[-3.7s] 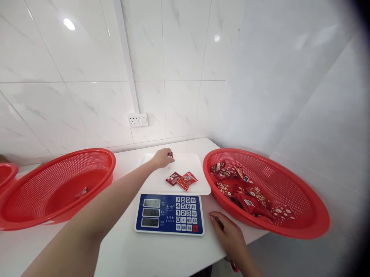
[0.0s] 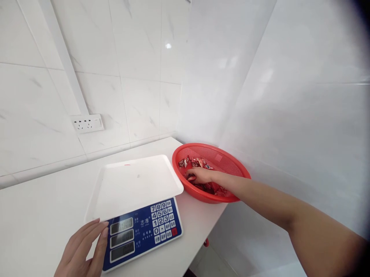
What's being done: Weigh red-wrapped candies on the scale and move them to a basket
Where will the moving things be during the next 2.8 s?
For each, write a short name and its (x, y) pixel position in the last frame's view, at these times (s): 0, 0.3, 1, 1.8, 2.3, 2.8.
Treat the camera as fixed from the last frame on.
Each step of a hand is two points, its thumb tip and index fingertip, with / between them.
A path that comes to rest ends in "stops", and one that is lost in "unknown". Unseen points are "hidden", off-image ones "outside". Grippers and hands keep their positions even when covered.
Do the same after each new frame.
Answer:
red candy packet with gold pattern: hidden (195, 154) (119, 178) stops
red candy packet with white emblem: hidden hidden (150, 159) (148, 175) stops
small slim red candy: hidden hidden (149, 177) (140, 190) stops
small red and black candy: hidden hidden hidden hidden (197, 171) (157, 164)
left hand: (104, 236)/(107, 225) (102, 236)/(105, 226) (98, 233)/(102, 226) (99, 231)/(100, 224) (98, 231)/(99, 224) (94, 232)/(97, 226)

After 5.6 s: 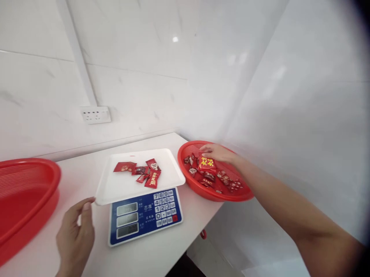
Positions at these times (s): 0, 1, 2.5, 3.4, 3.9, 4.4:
large red packet with yellow characters: (206, 162) (123, 186) (121, 180) hidden hidden hidden
right hand: (202, 155)/(197, 151) (191, 204)/(189, 199) (186, 201)/(184, 195) (208, 221)/(200, 224) (209, 174)/(198, 165) (189, 157)/(187, 152)

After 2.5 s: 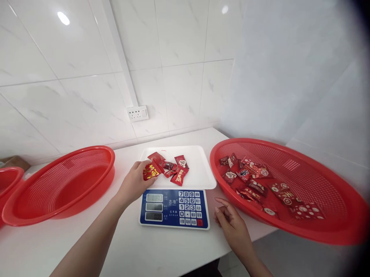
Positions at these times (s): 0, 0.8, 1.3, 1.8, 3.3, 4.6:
red candy packet with white print: hidden hidden hidden (228, 150) (153, 177) (153, 177)
left hand: (155, 176)/(152, 162) (188, 177)/(184, 154) unknown
right hand: (216, 208)/(215, 200) (239, 244)/(227, 243) (256, 183)/(239, 169) (225, 158)/(223, 151) (192, 183)/(184, 166) (212, 216)/(206, 212)

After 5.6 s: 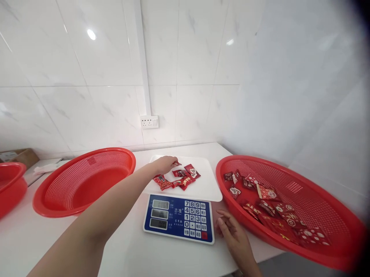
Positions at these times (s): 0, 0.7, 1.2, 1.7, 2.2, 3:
red candy packet with gold pattern: (175, 164) (103, 180) stops
small red and black candy: (180, 173) (183, 172) (132, 160) hidden hidden hidden
left hand: (178, 168)/(176, 164) (187, 176)/(186, 170) (133, 160)/(136, 159) (160, 185)/(171, 181) (146, 166)/(143, 165) (154, 164)/(150, 164)

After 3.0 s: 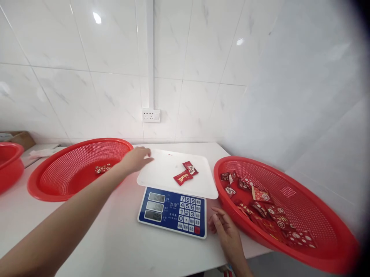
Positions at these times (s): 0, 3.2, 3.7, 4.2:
right hand: (213, 214)/(210, 209) (251, 207)/(237, 187) (248, 198)/(241, 192) (235, 164)/(234, 164)

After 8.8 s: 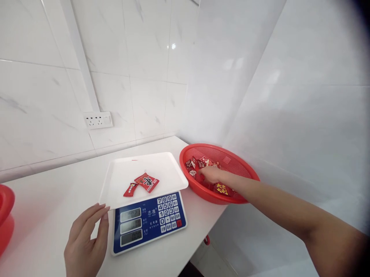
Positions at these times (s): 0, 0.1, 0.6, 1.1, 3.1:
dark red packet with white emblem: hidden (200, 162) (161, 166) (160, 173) (160, 173)
right hand: (202, 180)/(202, 177) (199, 168)/(199, 166) (148, 167)/(150, 158) (150, 170)/(153, 160) unknown

